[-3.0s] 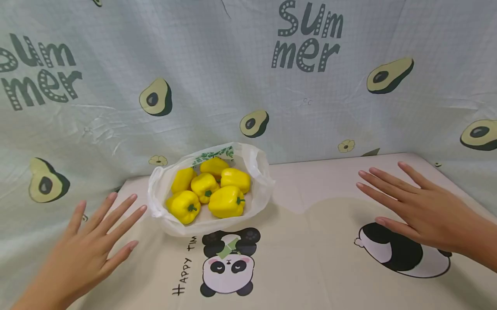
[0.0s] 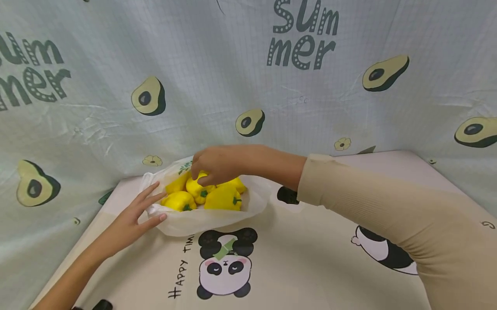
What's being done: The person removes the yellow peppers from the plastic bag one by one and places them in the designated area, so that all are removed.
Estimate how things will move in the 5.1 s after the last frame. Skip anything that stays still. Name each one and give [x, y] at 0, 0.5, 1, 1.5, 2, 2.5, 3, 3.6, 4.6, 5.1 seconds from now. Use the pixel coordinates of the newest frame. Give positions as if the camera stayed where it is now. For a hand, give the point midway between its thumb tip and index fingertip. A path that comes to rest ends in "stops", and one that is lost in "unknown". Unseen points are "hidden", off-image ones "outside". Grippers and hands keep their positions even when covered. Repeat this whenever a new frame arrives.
yellow bell pepper: [224, 200] [224, 200] [224, 200] [224, 200] [227, 200] [230, 200] [232, 198] [232, 195] [252, 206] [257, 188]
left hand: [165, 205] [157, 200] [158, 203] [164, 207] [164, 206] [165, 205] [168, 208] [169, 205] [174, 213] [163, 202]
right hand: [193, 185] [185, 196] [185, 197] [207, 201] [215, 205] [219, 205] [222, 200] [219, 194] [240, 203] [248, 182]

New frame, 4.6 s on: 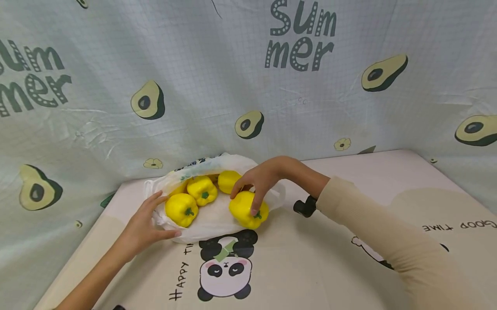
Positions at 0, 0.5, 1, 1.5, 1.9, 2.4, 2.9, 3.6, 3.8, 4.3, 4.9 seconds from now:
yellow bell pepper: [249, 209] [253, 192] [274, 168] [298, 163] [310, 164] [314, 165] [312, 164] [310, 166] [310, 167] [308, 168] [306, 170]
left hand: [172, 215] [161, 205] [160, 205] [158, 203] [157, 200] [153, 199] [153, 197] [153, 198] [154, 200] [156, 200] [158, 202]
right hand: [237, 206] [245, 186] [267, 162] [291, 157] [303, 159] [306, 159] [305, 158] [303, 160] [303, 161] [301, 162] [299, 164]

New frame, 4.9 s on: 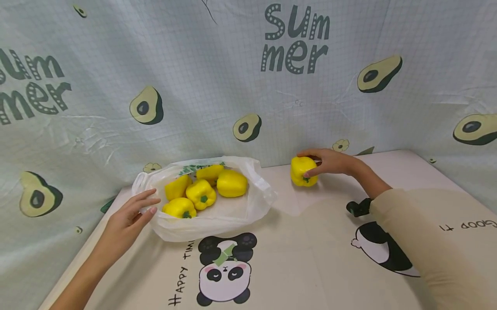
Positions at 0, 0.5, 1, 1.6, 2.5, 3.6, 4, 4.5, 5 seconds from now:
right hand: [297, 165] [292, 168] [292, 167] [292, 158] [280, 162] [234, 170] [213, 175] [189, 184] [176, 187]

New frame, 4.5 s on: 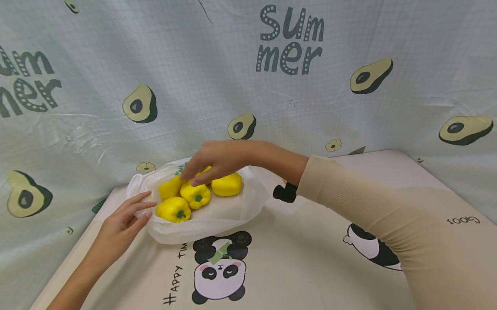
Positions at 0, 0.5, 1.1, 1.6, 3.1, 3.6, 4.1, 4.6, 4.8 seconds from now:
yellow bell pepper: [173, 210] [173, 210] [173, 210] [175, 209] [173, 203] [175, 197] [187, 187] [203, 184] [212, 183]
right hand: [184, 184] [170, 187] [161, 194] [166, 208] [167, 201] [169, 193] [178, 186] [195, 182] [204, 181]

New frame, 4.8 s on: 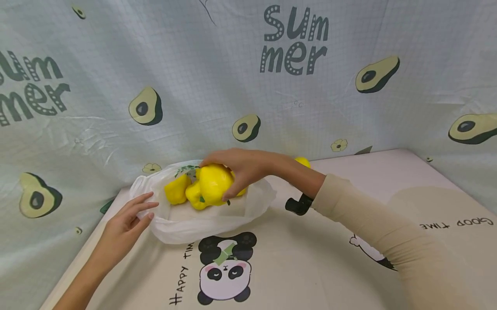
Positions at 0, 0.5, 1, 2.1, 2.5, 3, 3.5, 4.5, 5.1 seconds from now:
yellow bell pepper: [216, 184] [239, 181] [263, 178] [289, 175] [296, 173] [302, 171] [309, 169] [319, 164] [326, 164]
right hand: [209, 183] [231, 179] [254, 177] [281, 174] [287, 171] [293, 170] [301, 168] [311, 162] [319, 160]

